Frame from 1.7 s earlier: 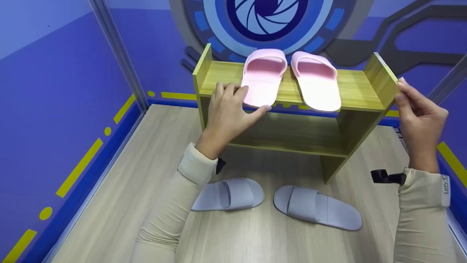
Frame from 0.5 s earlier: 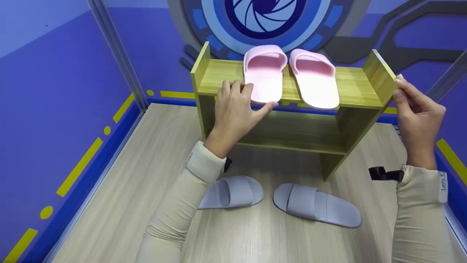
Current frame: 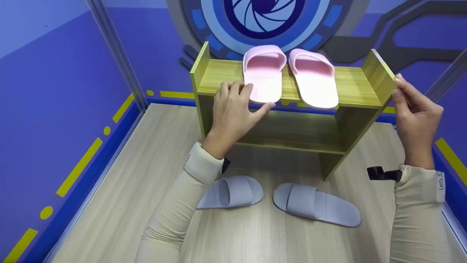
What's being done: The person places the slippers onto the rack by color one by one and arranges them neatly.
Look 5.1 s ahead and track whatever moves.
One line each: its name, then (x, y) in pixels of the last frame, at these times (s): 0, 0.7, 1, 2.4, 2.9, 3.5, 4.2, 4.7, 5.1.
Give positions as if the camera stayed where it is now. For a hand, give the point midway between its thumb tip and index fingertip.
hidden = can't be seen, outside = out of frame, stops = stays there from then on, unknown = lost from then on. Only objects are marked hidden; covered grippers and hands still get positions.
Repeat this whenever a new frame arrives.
left hand: (265, 99) (247, 91) (227, 83) (200, 76) stops
right hand: (396, 88) (400, 95) (397, 111) (339, 195) (339, 206) (335, 211) stops

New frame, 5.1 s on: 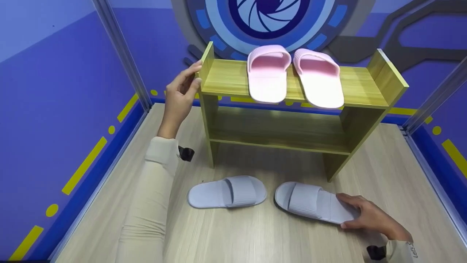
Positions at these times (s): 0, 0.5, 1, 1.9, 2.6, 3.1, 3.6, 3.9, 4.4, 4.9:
gray slipper: (320, 203) (321, 200) (321, 195) (321, 184) (318, 174) (314, 164) (308, 157) (306, 152) (303, 144) (301, 135)
right hand: (341, 212) (342, 208) (343, 203) (344, 194) (343, 186) (339, 179) (332, 174) (329, 172) (323, 166) (317, 158)

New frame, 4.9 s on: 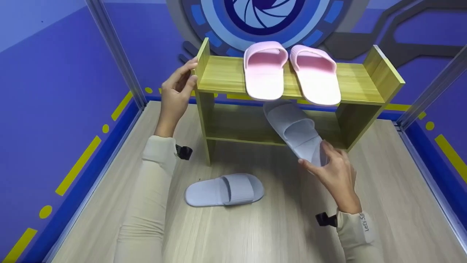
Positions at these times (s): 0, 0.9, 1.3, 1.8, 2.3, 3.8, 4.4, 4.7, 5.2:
left hand: (200, 74) (200, 74) (200, 74) (200, 74) (200, 74) (201, 74) (200, 74) (199, 72) (197, 96)
right hand: (314, 154) (309, 147) (308, 148) (307, 149) (309, 152) (301, 153) (300, 151) (301, 148) (306, 139)

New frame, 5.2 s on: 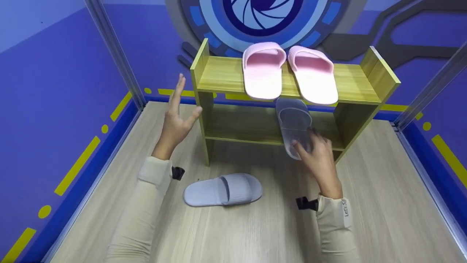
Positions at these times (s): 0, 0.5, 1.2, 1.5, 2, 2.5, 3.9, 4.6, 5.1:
left hand: (196, 96) (200, 135) (209, 176) (211, 187) (212, 194) (209, 196) (206, 194) (206, 193) (205, 189)
right hand: (304, 139) (325, 131) (355, 118) (371, 113) (393, 97) (398, 91) (393, 85) stops

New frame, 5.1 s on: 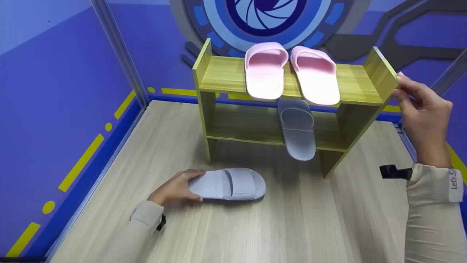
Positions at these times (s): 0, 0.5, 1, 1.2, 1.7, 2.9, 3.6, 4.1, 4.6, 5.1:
gray slipper: (225, 185) (227, 177) (228, 169) (227, 167) (229, 159) (239, 140) (242, 131) stops
left hand: (207, 188) (207, 182) (206, 175) (206, 173) (206, 166) (218, 154) (224, 146) (227, 142) (232, 141) (231, 143)

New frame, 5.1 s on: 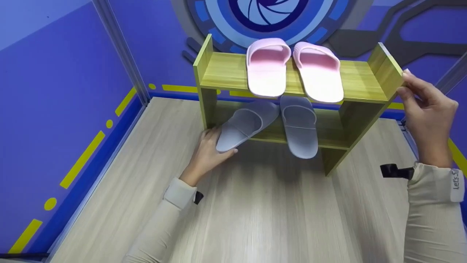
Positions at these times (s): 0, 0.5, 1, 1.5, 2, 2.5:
gray slipper: (245, 126) (243, 127) (245, 126) (251, 126) (256, 126) (261, 125)
left hand: (232, 140) (226, 143) (232, 145) (239, 145) (247, 147) (253, 149)

